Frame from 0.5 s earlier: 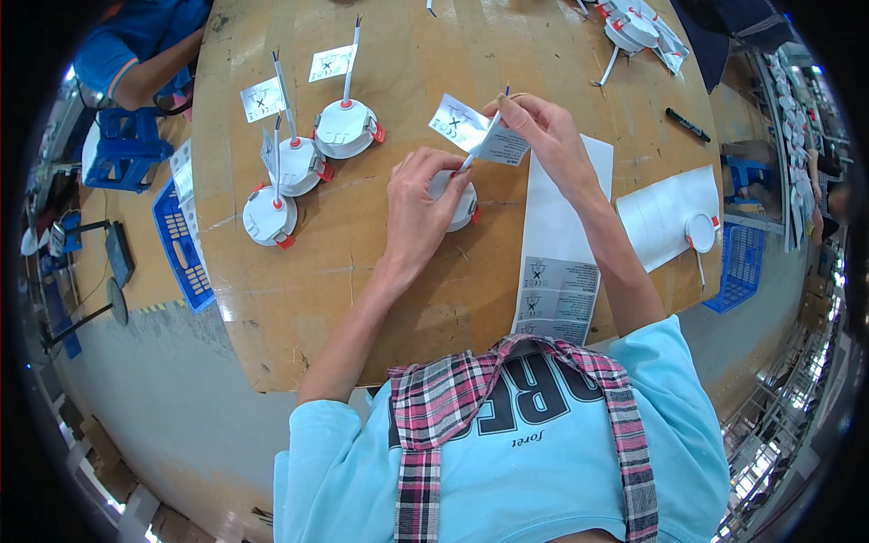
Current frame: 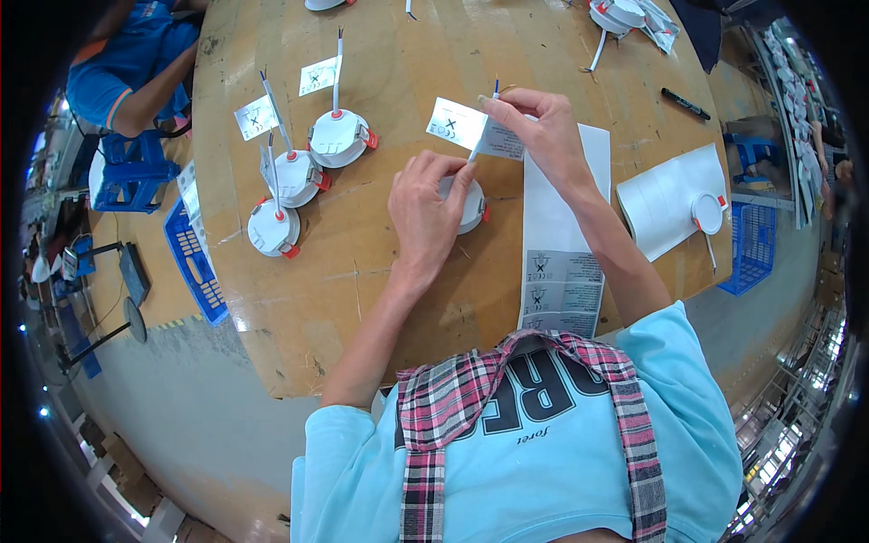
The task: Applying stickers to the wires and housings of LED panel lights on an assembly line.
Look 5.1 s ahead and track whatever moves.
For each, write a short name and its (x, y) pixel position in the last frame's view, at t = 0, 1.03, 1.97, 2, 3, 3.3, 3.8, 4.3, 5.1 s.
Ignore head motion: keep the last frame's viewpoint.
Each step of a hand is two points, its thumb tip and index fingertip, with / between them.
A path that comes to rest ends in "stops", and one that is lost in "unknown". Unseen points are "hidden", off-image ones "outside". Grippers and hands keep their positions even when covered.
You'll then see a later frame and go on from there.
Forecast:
round white LED light with wire and red clips: (462, 204) (471, 203) (471, 205) (471, 205) (465, 197) (465, 197) (471, 195) stops
silver printed sticker label: (477, 130) (482, 134) (481, 131) (481, 131) (483, 124) (480, 124) (493, 122) (486, 122) (495, 119)
left hand: (472, 171)/(462, 168) (481, 173)/(471, 173) (484, 174)/(474, 171) (484, 175)/(474, 171) (479, 161)/(462, 145) (477, 166)/(465, 162) (478, 168)/(472, 160) (496, 178)/(483, 169) (487, 167)/(480, 162)
right hand: (489, 106)/(489, 115) (497, 137)/(494, 129) (485, 126)/(487, 126) (485, 125)/(487, 126) (488, 116)/(490, 127) (504, 86)/(492, 94) (539, 78)/(537, 59) (489, 89)/(488, 94) (494, 49)/(503, 19)

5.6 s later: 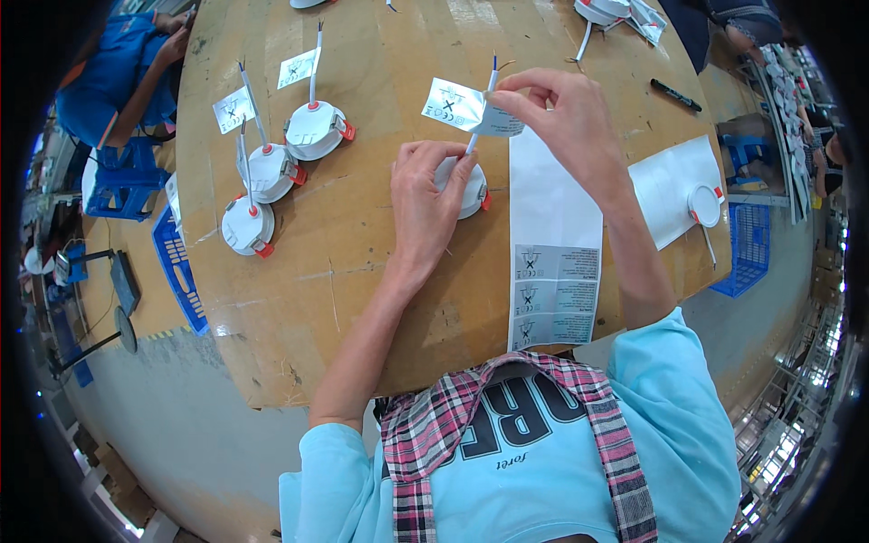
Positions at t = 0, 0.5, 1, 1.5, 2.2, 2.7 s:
silver printed sticker label: (475, 110) (458, 107) (457, 114) (463, 113) (455, 120) (453, 120)
left hand: (473, 160)/(464, 152) (445, 122)/(440, 117) (448, 108)/(449, 118) (444, 112)/(453, 117) (378, 85)/(422, 86) (441, 101)/(449, 101)
right hand: (498, 96)/(512, 94) (483, 100)/(492, 103) (487, 112)/(494, 109) (485, 120)/(491, 113) (482, 126)/(493, 117) (477, 119)/(485, 112)

